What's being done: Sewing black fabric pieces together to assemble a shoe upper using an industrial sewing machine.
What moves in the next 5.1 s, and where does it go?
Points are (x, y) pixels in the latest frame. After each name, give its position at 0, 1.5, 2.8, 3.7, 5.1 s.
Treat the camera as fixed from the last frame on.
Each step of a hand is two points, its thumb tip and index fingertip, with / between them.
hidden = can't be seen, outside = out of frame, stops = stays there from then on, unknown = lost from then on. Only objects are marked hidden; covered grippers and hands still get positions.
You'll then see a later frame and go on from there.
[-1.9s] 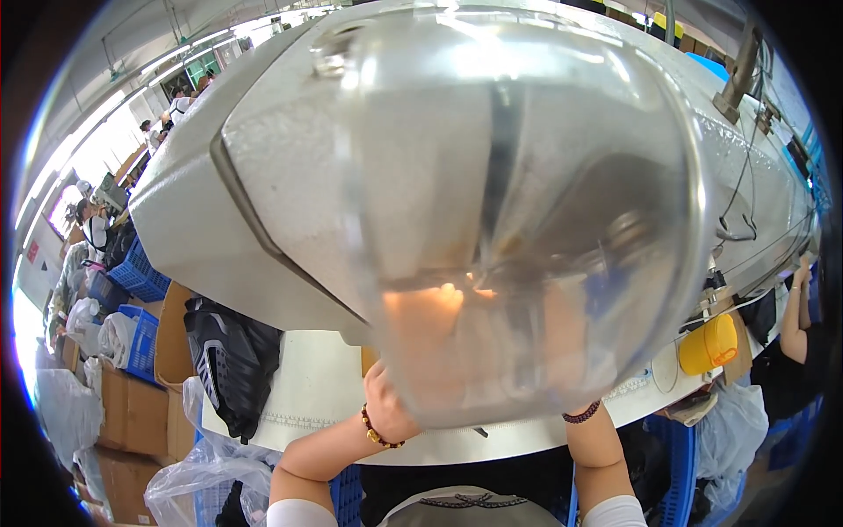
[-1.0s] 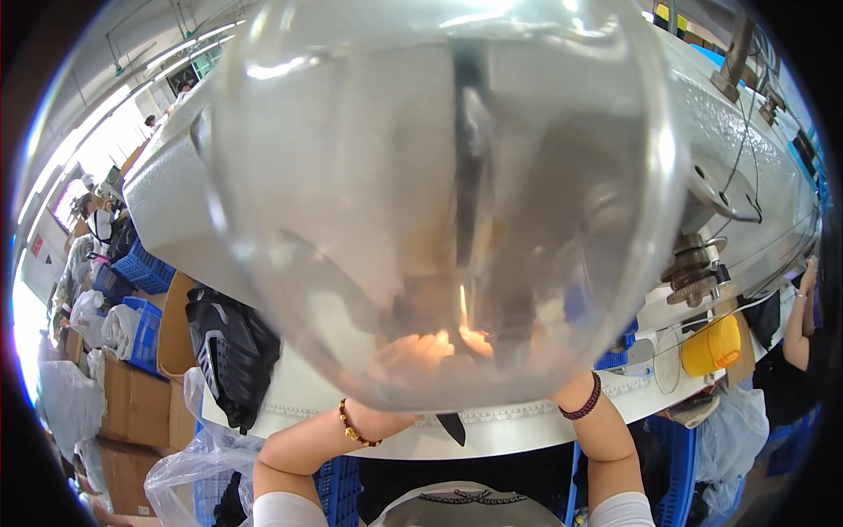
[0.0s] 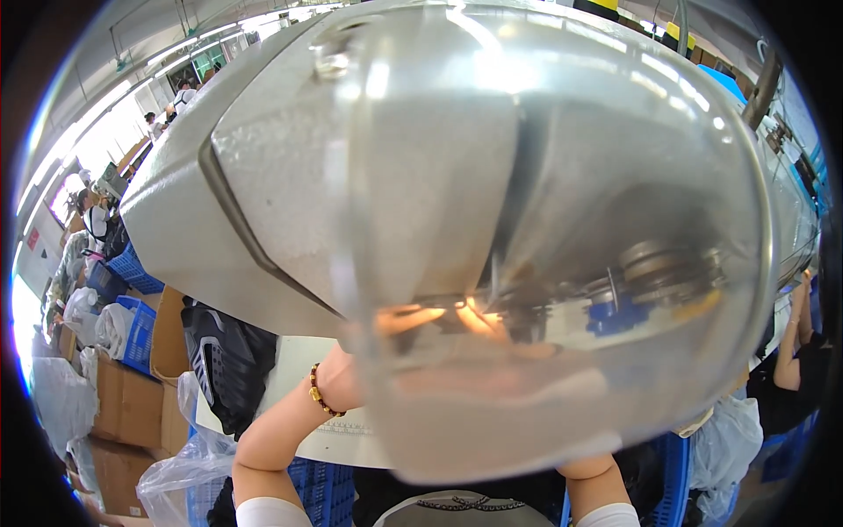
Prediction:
black fabric shoe upper piece: hidden hidden hidden (446, 320) (452, 379)
left hand: (423, 373)/(436, 336) (436, 373)/(438, 351) (414, 366)/(415, 352) (424, 364)/(418, 361) (426, 371)/(439, 345)
right hand: (468, 391)/(469, 366) (465, 409)/(448, 395) (467, 366)/(464, 347) (459, 378)/(460, 350) (477, 371)/(478, 346)

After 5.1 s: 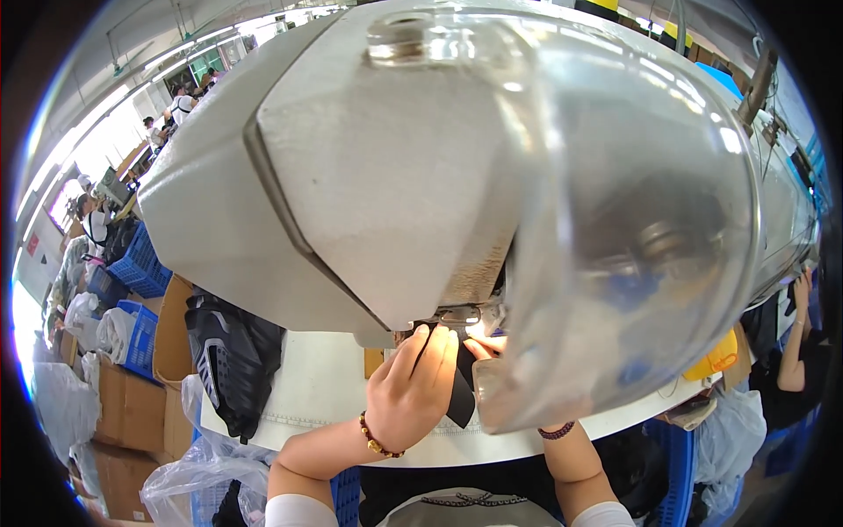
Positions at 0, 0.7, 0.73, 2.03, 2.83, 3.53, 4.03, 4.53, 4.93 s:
black fabric shoe upper piece: (460, 375) (432, 350) (432, 348) (428, 333) (412, 320) (417, 345) (419, 337) (477, 355) (481, 354)
left hand: (435, 367)/(447, 341) (402, 362)/(423, 333) (403, 361)/(423, 331) (433, 374)/(440, 360) (453, 387)/(460, 371) (465, 377)/(461, 367) (449, 375)/(452, 350) (456, 372)/(463, 353) (452, 368)/(462, 352)
right hand: (483, 367)/(484, 342) (457, 400)/(447, 370) (450, 404)/(436, 374) (495, 350)/(494, 332) (508, 339)/(509, 336) (505, 352)/(501, 346) (501, 364)/(494, 353) (482, 393)/(476, 376) (511, 353)/(505, 342)

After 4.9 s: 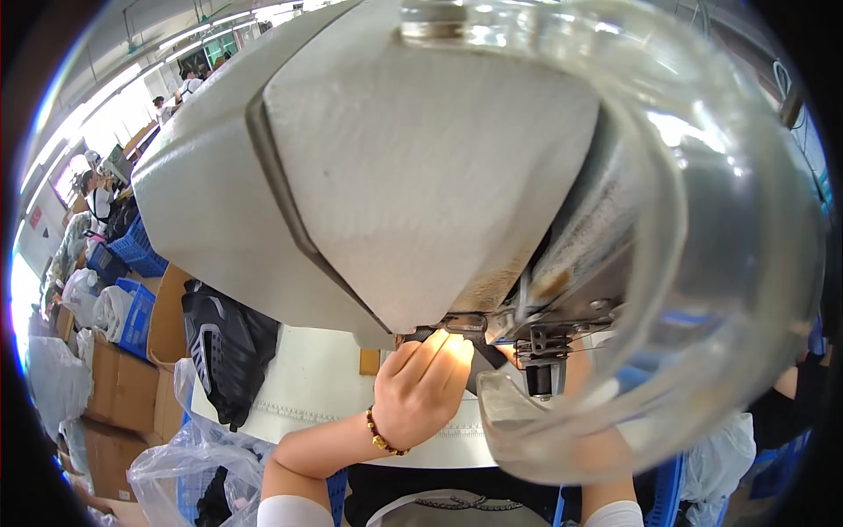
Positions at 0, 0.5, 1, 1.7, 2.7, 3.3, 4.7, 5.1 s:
black fabric shoe upper piece: (479, 358) (462, 377) (462, 381) (462, 384) (468, 384) (466, 378) (460, 331) hidden
left hand: (450, 371)/(461, 355) (433, 382)/(450, 352) (427, 376)/(446, 345) (416, 384)/(430, 375) (418, 371)/(434, 366) (409, 362)/(430, 350) (414, 347)/(424, 341) (436, 364)/(441, 343)
right hand: (510, 360)/(505, 348) (505, 378)/(492, 371) (509, 360)/(502, 359) (492, 394)/(486, 384) (497, 379)/(502, 355) (504, 360)/(506, 346) (476, 380)/(478, 355) (486, 347)/(471, 332)

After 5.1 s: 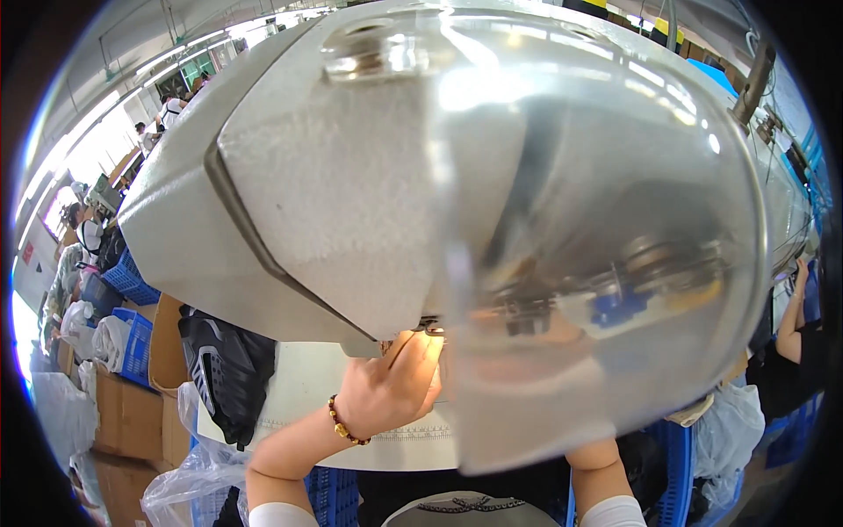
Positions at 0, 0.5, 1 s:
left hand: (430, 366)/(433, 346) (429, 362)/(434, 335) (477, 418)/(491, 399)
right hand: (479, 346)/(462, 333) (495, 337)/(491, 322) (525, 322)/(527, 314)

